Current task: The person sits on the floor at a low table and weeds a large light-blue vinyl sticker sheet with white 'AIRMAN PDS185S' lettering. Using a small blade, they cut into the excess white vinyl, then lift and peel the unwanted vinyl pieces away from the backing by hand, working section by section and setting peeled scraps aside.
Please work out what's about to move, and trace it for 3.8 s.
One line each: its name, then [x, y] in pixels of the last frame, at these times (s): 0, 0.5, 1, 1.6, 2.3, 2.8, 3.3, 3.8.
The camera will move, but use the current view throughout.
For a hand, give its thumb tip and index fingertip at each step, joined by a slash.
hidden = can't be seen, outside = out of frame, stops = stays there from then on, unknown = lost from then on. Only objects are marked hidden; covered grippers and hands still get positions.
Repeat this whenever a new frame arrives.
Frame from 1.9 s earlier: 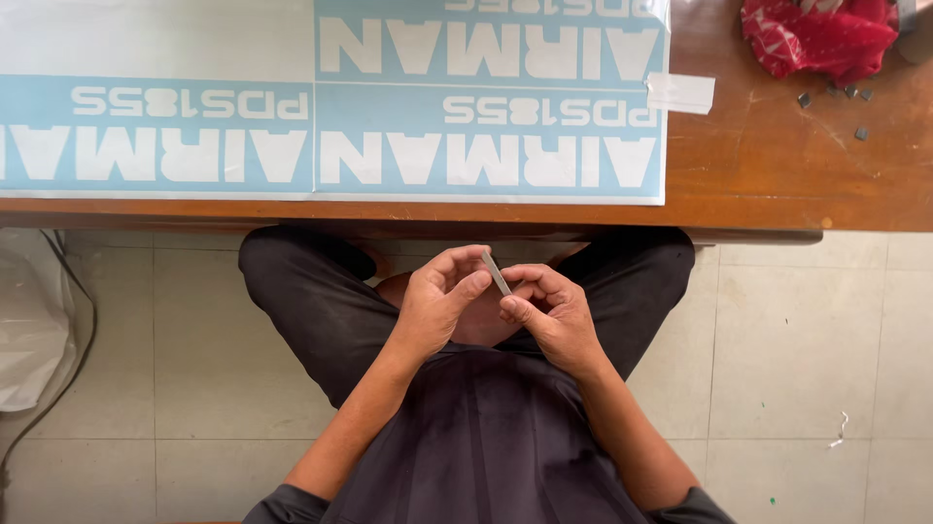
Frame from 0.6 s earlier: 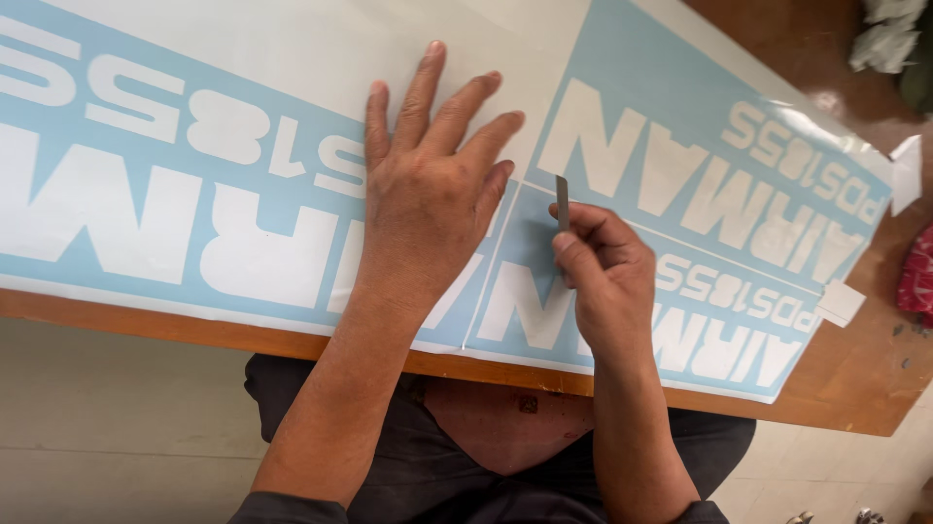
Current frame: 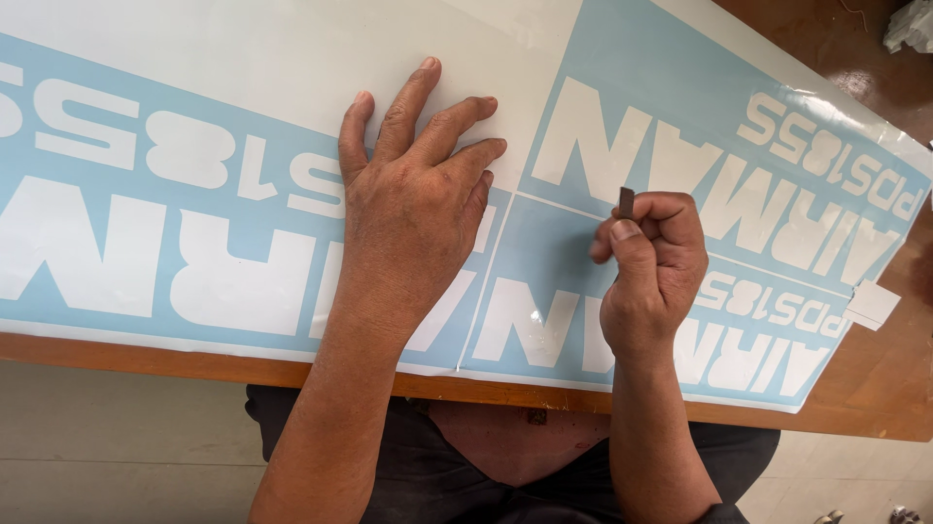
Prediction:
small metal cutter blade: [625, 205] [583, 209] [550, 216] [532, 208] [551, 189] [530, 228] [545, 233] [583, 222]
left hand: [485, 178]/[498, 164] [504, 202]/[503, 189] [487, 247]/[494, 220] [448, 228]/[447, 212] outside unknown
right hand: [625, 223]/[624, 218] [590, 221]/[596, 213] [557, 218]/[571, 211] [539, 213]/[554, 208] [563, 197]/[576, 182] [540, 235]/[554, 227] [551, 235]/[565, 230] [587, 221]/[604, 212]

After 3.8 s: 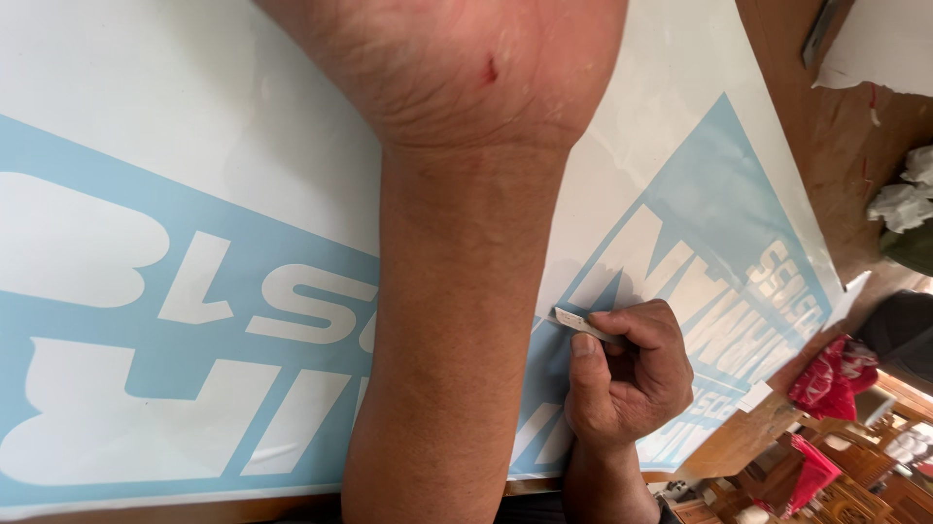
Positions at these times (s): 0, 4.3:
small metal cutter blade: [582, 323] [574, 255]
left hand: outside [558, 237]/[547, 183]
right hand: [588, 327]/[605, 318] [600, 262]/[601, 270]

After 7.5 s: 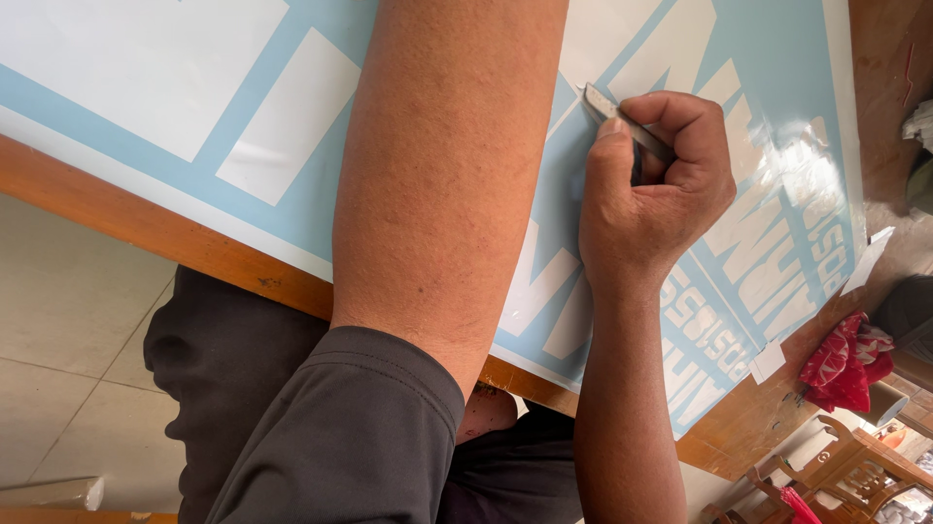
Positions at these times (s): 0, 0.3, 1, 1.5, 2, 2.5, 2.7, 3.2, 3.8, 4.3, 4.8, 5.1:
small metal cutter blade: [615, 114] [612, 120] [680, 51] [601, 96] [566, 114] [567, 104] [588, 87] [632, 60] [619, 43] [629, 38] [656, 38] [604, 34]
excess white vinyl piece: hidden hidden outside outside outside [662, 27] [660, 37] [703, 17] outside outside outside outside
right hand: [626, 133]/[632, 131] [623, 134]/[627, 133] [681, 60]/[674, 61] [615, 115]/[629, 104] [575, 137]/[577, 122] [571, 123]/[576, 112] [594, 114]/[606, 103] [645, 84]/[645, 84] [630, 60]/[624, 71] [642, 55]/[637, 70] [666, 68]/[658, 70] [631, 64]/[622, 57]

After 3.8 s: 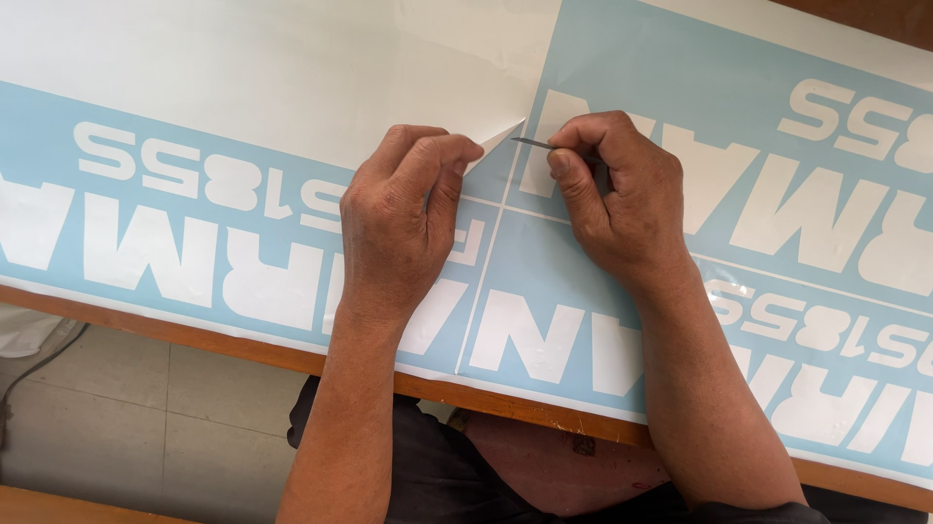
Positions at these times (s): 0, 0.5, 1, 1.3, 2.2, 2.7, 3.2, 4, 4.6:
small metal cutter blade: [539, 144] [547, 136] [571, 123] [529, 143] [517, 155] [510, 163] [509, 160] [503, 161] [497, 166]
excess white vinyl piece: [488, 143] [495, 129] [482, 133] [480, 132] [455, 131] [453, 122] stops
left hand: [462, 157]/[474, 158] [472, 183]/[481, 164] [450, 146]/[451, 144] [445, 146]/[446, 143] [469, 142]/[469, 142] [456, 146]/[457, 146] [463, 149]/[461, 142] [467, 151]/[461, 148] [456, 144]/[457, 141]
right hand: [548, 153]/[561, 154] [559, 143]/[572, 147] [592, 136]/[587, 140] [564, 147]/[551, 149] [566, 152]/[555, 149] [543, 151]/[527, 155] [540, 156]/[525, 155] [530, 155]/[525, 155] [522, 160]/[516, 160]

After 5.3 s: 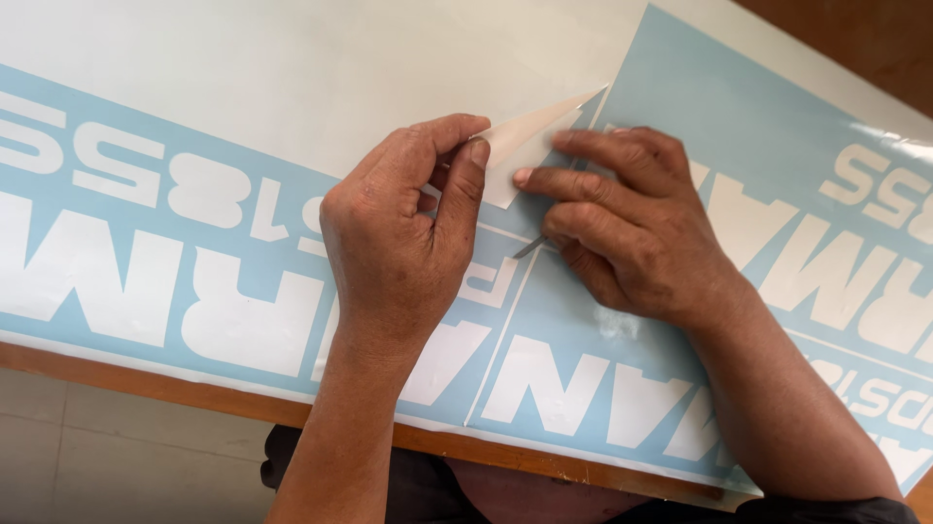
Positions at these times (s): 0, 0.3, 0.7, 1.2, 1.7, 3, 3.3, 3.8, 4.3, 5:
small metal cutter blade: [531, 247] [528, 241] [529, 239] [528, 230] [655, 84] [604, 16] [597, 20] [584, 12] [588, 37] [594, 69]
excess white vinyl piece: [528, 128] [527, 110] [525, 96] [509, 83] [547, 102] [548, 97] [523, 121] [545, 69] [568, 54] [563, 97]
left hand: [480, 140]/[479, 132] [469, 133]/[469, 121] [455, 124]/[455, 109] [427, 121]/[420, 101] [482, 133]/[481, 125] [471, 159]/[512, 145] [571, 137]/[507, 116] [533, 79]/[519, 73] [549, 68]/[529, 71] [567, 112]/[555, 113]
right hand: [545, 225]/[567, 238] [543, 227]/[555, 227] [542, 227]/[555, 225] [544, 217]/[560, 219] [666, 100]/[671, 88] [615, 25]/[611, 31] [610, 26]/[608, 31] [598, 37]/[601, 23] [687, 25]/[666, 23] [638, 61]/[638, 67]

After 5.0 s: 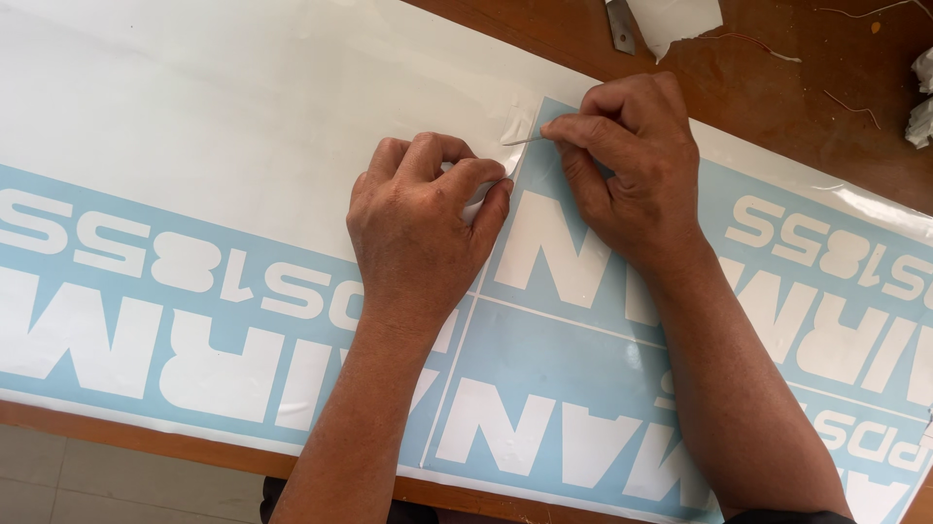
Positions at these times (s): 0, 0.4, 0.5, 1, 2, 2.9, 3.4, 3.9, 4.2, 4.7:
excess white vinyl piece: [496, 166] [498, 169] [497, 167] [496, 159] [495, 147] [500, 145] [504, 136] [505, 136] [505, 134] [494, 129]
left hand: [501, 178]/[489, 179] [506, 182]/[488, 183] [506, 178]/[489, 180] [504, 175]/[491, 167] [496, 169]/[490, 164] [493, 163]/[483, 164] [492, 163]/[484, 162] [496, 170]/[487, 165] [490, 160]/[482, 161] [478, 152]/[471, 145]
right hand: [560, 133]/[559, 139] [558, 130]/[554, 139] [557, 129]/[553, 141] [557, 125]/[553, 139] [554, 135]/[547, 145] [564, 153]/[558, 158] [558, 147]/[554, 153] [552, 151]/[551, 155] [555, 153]/[550, 158] [563, 144]/[555, 151]

